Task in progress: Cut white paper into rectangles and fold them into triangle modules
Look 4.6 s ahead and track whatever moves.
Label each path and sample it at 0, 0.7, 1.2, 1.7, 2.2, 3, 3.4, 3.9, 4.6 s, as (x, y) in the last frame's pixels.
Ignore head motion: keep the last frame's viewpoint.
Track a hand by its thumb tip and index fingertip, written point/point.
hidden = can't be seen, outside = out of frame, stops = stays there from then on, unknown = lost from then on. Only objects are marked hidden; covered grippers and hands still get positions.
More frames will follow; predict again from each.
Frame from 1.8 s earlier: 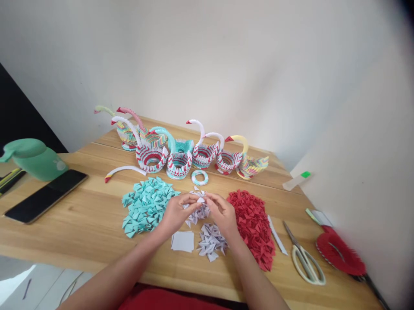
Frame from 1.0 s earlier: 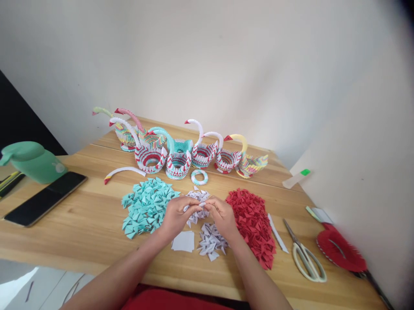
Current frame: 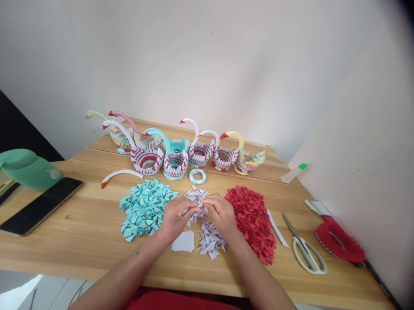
white-handled scissors: (301, 245) (301, 245) (301, 245) (301, 245) (301, 245) (299, 242) (294, 233) (225, 250) (225, 249)
left hand: (200, 206)/(200, 210) (199, 203)/(200, 206) (201, 205)/(200, 205) (199, 204)/(196, 209) (201, 203)/(201, 206) (195, 199)/(197, 199) (194, 199)/(195, 199) (198, 203)/(202, 204) (199, 204)/(203, 204)
right hand: (206, 203)/(200, 204) (203, 204)/(199, 203) (204, 203)/(201, 206) (202, 205)/(201, 207) (204, 200)/(203, 206) (304, 251)/(298, 242) (290, 242)/(290, 226) (228, 251)/(220, 234) (229, 251)/(220, 234)

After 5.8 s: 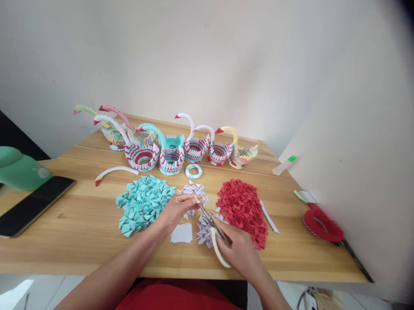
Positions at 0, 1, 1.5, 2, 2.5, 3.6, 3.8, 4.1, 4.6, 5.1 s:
left hand: (200, 199)/(203, 199) (195, 196)/(199, 197) (195, 196)/(198, 195) (195, 195)/(198, 194) (194, 193)/(196, 193) (198, 197)/(200, 198) (196, 195)/(197, 195) (193, 194)/(196, 192) (193, 194)/(196, 193) (197, 196)/(198, 196)

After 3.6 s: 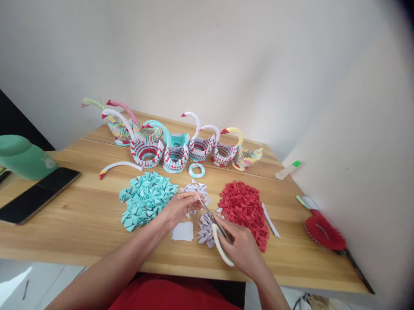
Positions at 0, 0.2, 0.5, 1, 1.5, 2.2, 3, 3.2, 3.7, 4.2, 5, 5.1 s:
white-handled scissors: (217, 231) (216, 229) (219, 231) (219, 231) (217, 230) (300, 230) (301, 243) stops
folded white paper triangle: (200, 197) (200, 199) (198, 198) (198, 198) (200, 199) (201, 198) (222, 243) (219, 240) (191, 215) (191, 215) hidden hidden
white paper rectangle: (183, 231) (183, 231) (183, 231) (183, 231) (183, 231) (183, 231) (183, 231) (183, 231) (183, 231) (183, 231) (183, 227) (191, 215)
left hand: (201, 197)/(203, 197) (199, 194)/(201, 195) (196, 193)/(199, 191) (196, 193)/(199, 193) (200, 195)/(201, 196) (199, 193)/(199, 194) (223, 243)/(224, 246) (219, 239)/(217, 245) unknown
right hand: (218, 232)/(211, 216) (217, 232)/(211, 216) (217, 234)/(211, 217) (217, 234)/(211, 216) (217, 231)/(211, 216) (296, 231)/(299, 224) (229, 250)/(222, 239) (225, 244)/(217, 243) (242, 229)/(235, 223) (199, 235)/(194, 231) (190, 222)/(187, 226) (196, 215)/(195, 219)

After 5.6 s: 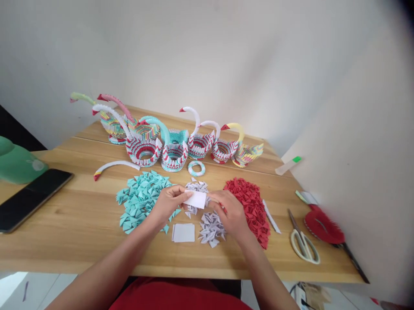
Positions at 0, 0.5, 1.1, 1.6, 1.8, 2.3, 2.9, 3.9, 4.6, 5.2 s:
left hand: (193, 193)/(190, 198) (201, 203)/(201, 198) (200, 201)/(199, 202) (198, 200)/(198, 204) (201, 202)/(198, 206) (200, 199)/(197, 204) (195, 192)/(192, 200) (194, 192)/(193, 202) (200, 198)/(204, 207) (199, 199)/(202, 208)
right hand: (213, 202)/(206, 197) (207, 198)/(206, 201) (205, 199)/(205, 189) (205, 199)/(203, 191) (205, 199)/(204, 192) (203, 200)/(201, 192) (206, 197)/(205, 188) (204, 203)/(203, 192) (206, 199)/(205, 188) (203, 204)/(196, 203)

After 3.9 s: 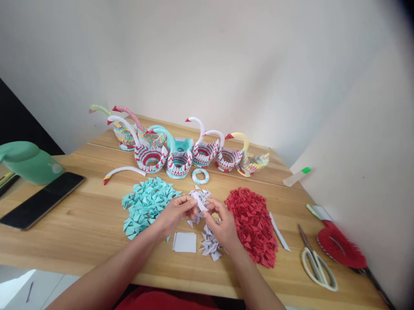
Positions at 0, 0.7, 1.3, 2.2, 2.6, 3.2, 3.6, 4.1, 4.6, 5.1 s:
white paper rectangle: (199, 201) (201, 205) (197, 214) (198, 208) (201, 207) (202, 211) stops
left hand: (196, 200)/(195, 210) (202, 206)/(206, 216) (201, 207)/(204, 217) (203, 209)/(207, 208) (198, 212)/(206, 198) (199, 212)/(205, 197) (199, 212)/(206, 199) (198, 212)/(207, 202) (202, 212)/(206, 210) (199, 208)/(203, 213)
right hand: (206, 212)/(205, 200) (209, 209)/(208, 197) (205, 213)/(198, 212) (207, 211)/(198, 210) (205, 211)/(200, 208) (206, 213)/(202, 211) (205, 213)/(203, 212) stops

